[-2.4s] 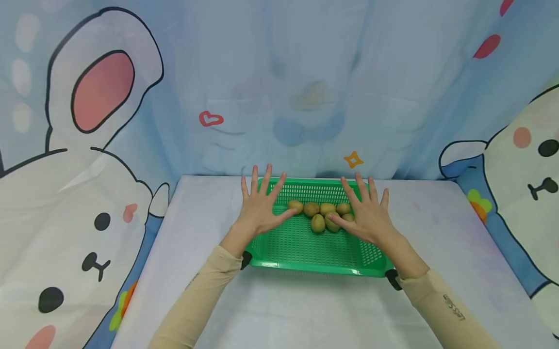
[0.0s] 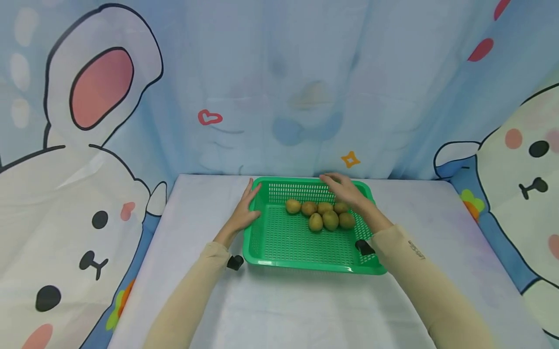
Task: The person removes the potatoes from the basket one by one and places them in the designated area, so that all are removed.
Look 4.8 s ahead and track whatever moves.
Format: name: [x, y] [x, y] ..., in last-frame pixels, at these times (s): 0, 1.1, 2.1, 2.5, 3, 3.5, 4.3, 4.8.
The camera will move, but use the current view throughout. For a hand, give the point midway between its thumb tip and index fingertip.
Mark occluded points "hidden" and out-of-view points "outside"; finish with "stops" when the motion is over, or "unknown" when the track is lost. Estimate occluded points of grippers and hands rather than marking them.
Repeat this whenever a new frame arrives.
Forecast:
brown potato: [308, 208] [308, 208] [309, 212] [308, 212] [296, 214] [295, 214] [318, 192] [360, 181]
right hand: [336, 176] [334, 192] [322, 193] [324, 197] [315, 203] [313, 202] [337, 181] [380, 172]

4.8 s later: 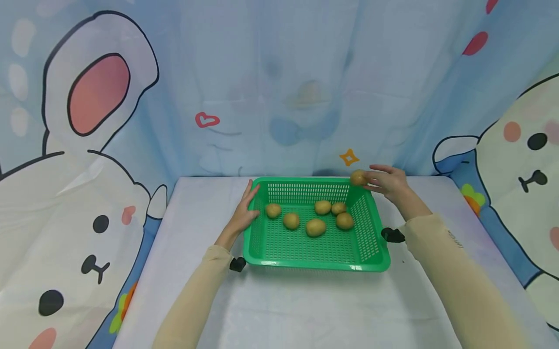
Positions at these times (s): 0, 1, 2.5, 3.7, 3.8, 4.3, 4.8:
brown potato: [358, 178] [385, 206] stops
small yellow potato: [339, 208] [339, 208] [339, 208] [336, 211] [336, 210] [335, 206] [347, 183]
right hand: [378, 170] [404, 200] [366, 170] [351, 201] [350, 202] [350, 195] [363, 172]

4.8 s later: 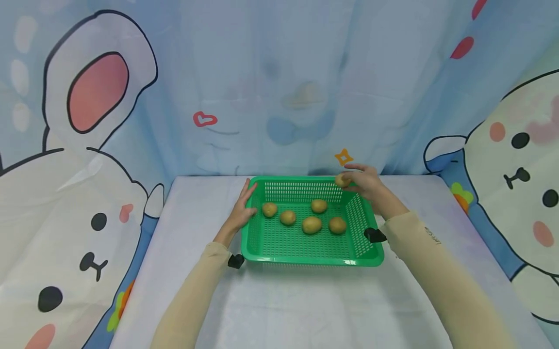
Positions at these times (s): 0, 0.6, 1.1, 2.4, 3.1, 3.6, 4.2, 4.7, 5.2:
small yellow potato: [342, 180] [383, 189] [397, 207] [397, 222] stops
right hand: [357, 171] [398, 182] [411, 200] [409, 190] [375, 171] [347, 182] [339, 194] [337, 198] [335, 198]

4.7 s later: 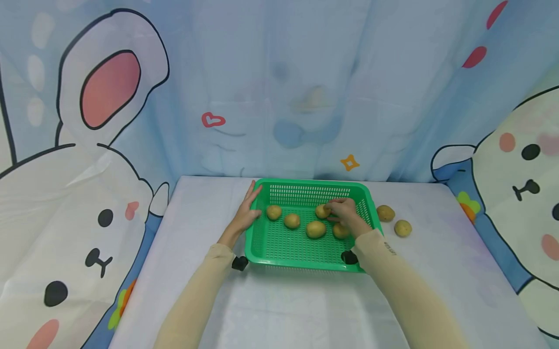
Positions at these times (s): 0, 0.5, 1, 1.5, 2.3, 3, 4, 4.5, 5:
oval yellow potato: [323, 211] [321, 211] [317, 210] [321, 211] [374, 188] [423, 225] [422, 234] stops
right hand: [342, 202] [340, 203] [337, 203] [340, 201] [391, 180] [439, 217] [436, 222] [441, 207] [400, 180]

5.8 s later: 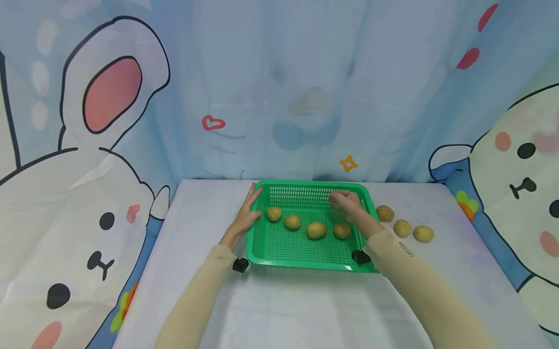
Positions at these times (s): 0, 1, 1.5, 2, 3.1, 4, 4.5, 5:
large yellow potato: [316, 230] [314, 230] [310, 228] [310, 225] [338, 197] [404, 215] [406, 237] [401, 242]
right hand: [345, 193] [328, 214] [327, 214] [325, 216] [355, 187] [415, 207] [418, 228] [411, 233]

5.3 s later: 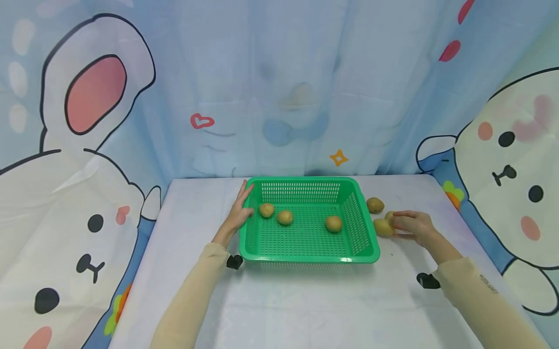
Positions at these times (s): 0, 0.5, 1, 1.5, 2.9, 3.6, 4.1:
round yellow potato: [285, 217] [285, 217] [285, 217] [285, 217] [280, 216] [322, 201] [360, 199]
right hand: [404, 216] [391, 189] [353, 173] [311, 186] [296, 203] [338, 190] [378, 190]

